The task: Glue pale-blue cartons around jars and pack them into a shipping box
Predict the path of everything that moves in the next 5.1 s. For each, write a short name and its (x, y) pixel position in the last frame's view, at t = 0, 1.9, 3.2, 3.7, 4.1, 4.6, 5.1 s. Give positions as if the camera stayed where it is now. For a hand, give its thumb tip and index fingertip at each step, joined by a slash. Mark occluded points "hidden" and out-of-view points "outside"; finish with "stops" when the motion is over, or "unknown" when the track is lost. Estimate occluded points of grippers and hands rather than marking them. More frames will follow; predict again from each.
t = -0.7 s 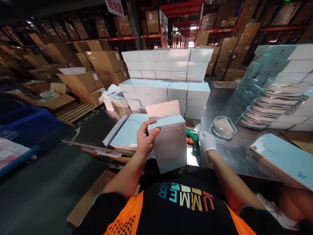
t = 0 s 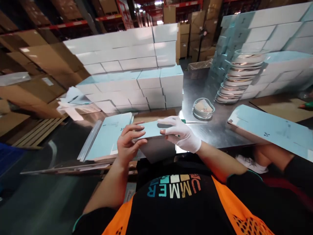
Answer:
pale-blue carton: (156, 138) (161, 133) (159, 133) (159, 133) (158, 132) (163, 133) (163, 132)
green hot glue gun: (183, 122) (183, 122) hidden (179, 117) (180, 125) (182, 120) (182, 120)
left hand: (147, 139)/(144, 134) (153, 141)/(153, 136) (147, 133)/(145, 128) (152, 133)/(148, 128) (144, 127)/(143, 124) (149, 128)/(143, 123) (150, 134)/(146, 119)
right hand: (164, 135)/(160, 137) (170, 123)/(165, 125) unknown

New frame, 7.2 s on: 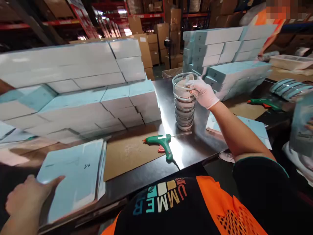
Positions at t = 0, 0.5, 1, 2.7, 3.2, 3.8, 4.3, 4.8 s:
pale-blue carton: hidden (127, 151) (137, 146) (132, 145) (135, 153) (143, 154) (143, 157) (117, 123)
green hot glue gun: (161, 142) hidden hidden (150, 149) (161, 131) (152, 150) stops
clear glass jar: (185, 85) (177, 87) (177, 87) (177, 87) (177, 87) (177, 87) (177, 87) (179, 81)
right hand: (190, 89)/(189, 91) (148, 147)/(144, 128) (133, 165)/(130, 137) (145, 164)/(151, 164) (154, 138)/(157, 140) (130, 153)/(136, 132) (125, 173)/(109, 158) (184, 84)/(184, 82)

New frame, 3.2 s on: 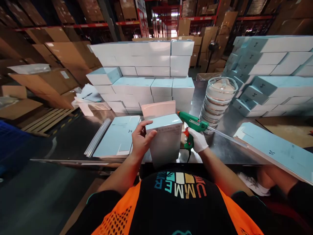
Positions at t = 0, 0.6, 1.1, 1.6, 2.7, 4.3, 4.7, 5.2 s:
pale-blue carton: (164, 136) (172, 132) (187, 134) (162, 107) (162, 133) (160, 133) (159, 132) (150, 131)
green hot glue gun: (193, 124) (189, 133) (189, 133) (189, 133) (189, 133) (194, 127) (184, 138) (188, 136)
left hand: (156, 129)/(151, 123) (162, 132)/(158, 126) (165, 145)/(166, 129) (148, 127)/(132, 111) (158, 143)/(156, 134) (160, 140)/(154, 132) (154, 137)/(152, 130) (155, 139)/(150, 132)
right hand: (187, 127)/(186, 131) (175, 128)/(176, 116) (165, 141)/(161, 125) (226, 89)/(227, 87) (173, 131)/(173, 128) (185, 133)/(186, 136) (186, 128)/(185, 132) (169, 141)/(170, 132)

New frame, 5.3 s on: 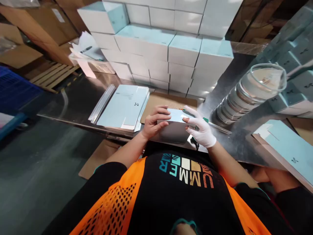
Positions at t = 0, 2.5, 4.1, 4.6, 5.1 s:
pale-blue carton: (174, 125) (130, 19) stops
pale-blue carton: (124, 106) (174, 116) (179, 119) (183, 116) (182, 123)
green hot glue gun: (202, 124) (202, 124) hidden hidden (205, 130)
left hand: (168, 124)/(168, 118) (164, 129)/(169, 101) (176, 118)/(165, 103) (181, 122)/(170, 107) (172, 115)/(167, 101)
right hand: (185, 126)/(183, 120) (205, 125)/(185, 105) unknown

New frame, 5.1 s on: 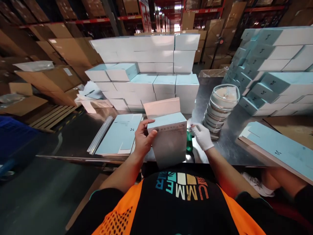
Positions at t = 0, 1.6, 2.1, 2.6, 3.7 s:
pale-blue carton: (167, 136) hidden (169, 119) (198, 101) (159, 142)
green hot glue gun: (189, 139) (203, 138) stops
stack of clear glass jars: (220, 110) (221, 107) (217, 95) (221, 107) (192, 116)
right hand: (189, 123)/(189, 127) (231, 97)/(227, 97) (230, 92)/(227, 95) (205, 111)/(202, 113) (167, 146)/(166, 133)

